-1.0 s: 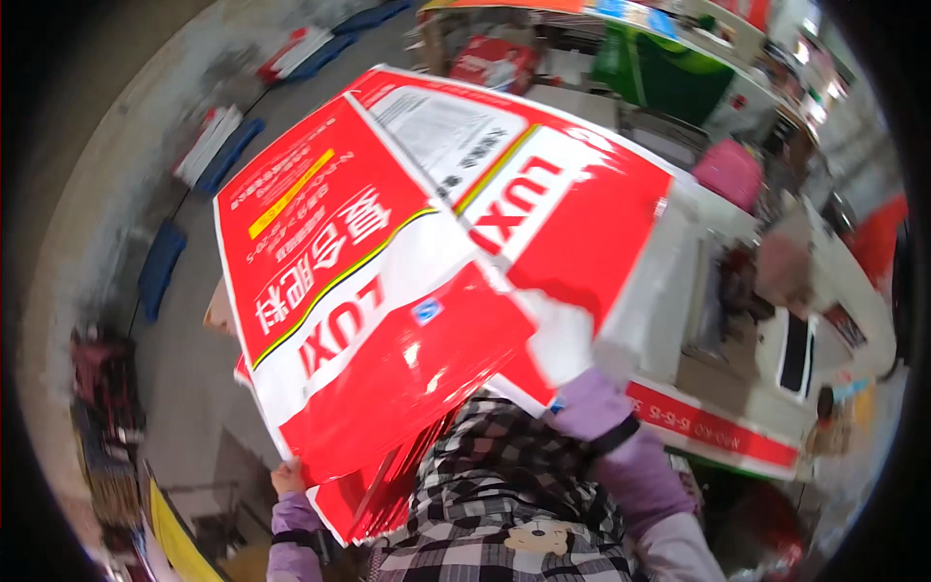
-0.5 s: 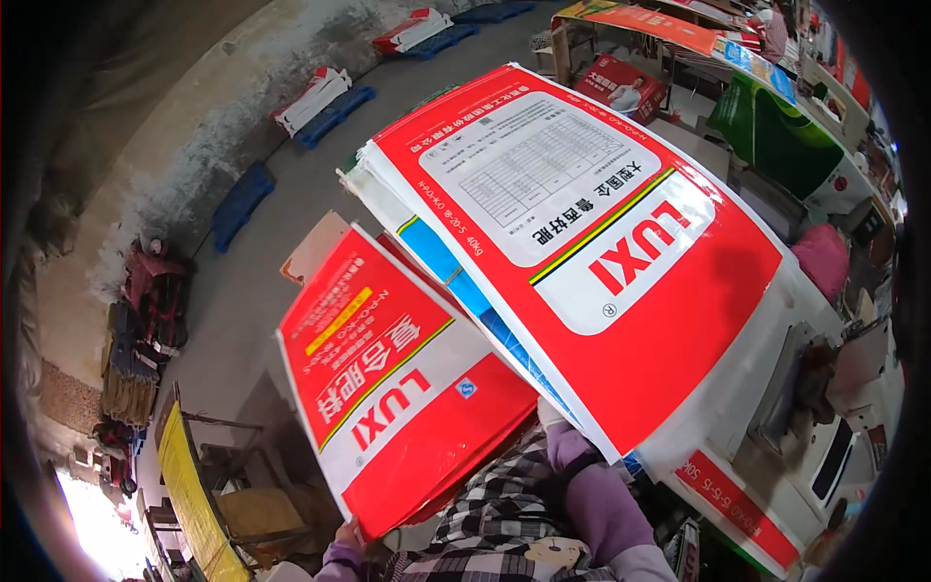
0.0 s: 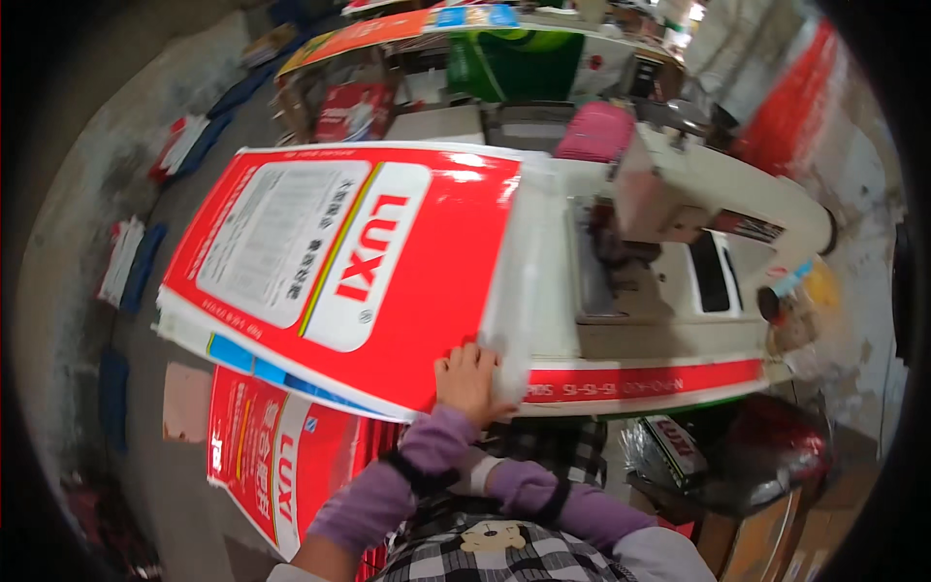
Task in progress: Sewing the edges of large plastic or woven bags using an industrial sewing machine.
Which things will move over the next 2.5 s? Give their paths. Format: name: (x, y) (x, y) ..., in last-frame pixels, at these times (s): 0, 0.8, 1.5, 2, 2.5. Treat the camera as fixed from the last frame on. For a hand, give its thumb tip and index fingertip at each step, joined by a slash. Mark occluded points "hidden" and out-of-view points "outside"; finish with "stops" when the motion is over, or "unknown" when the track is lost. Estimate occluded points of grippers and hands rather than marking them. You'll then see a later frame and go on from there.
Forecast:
red and white LUXI fertilizer bag: (342, 259) (359, 244) (346, 245) (329, 295) (322, 312)
left hand: (500, 387)/(492, 369) (452, 339)/(444, 342) (419, 361)/(414, 372) (322, 499)/(320, 490) (281, 490)/(271, 484)
right hand: (429, 469)/(424, 460) (495, 342)/(499, 347) (431, 401)/(423, 388) (458, 346)/(453, 332) (540, 312)/(539, 302)

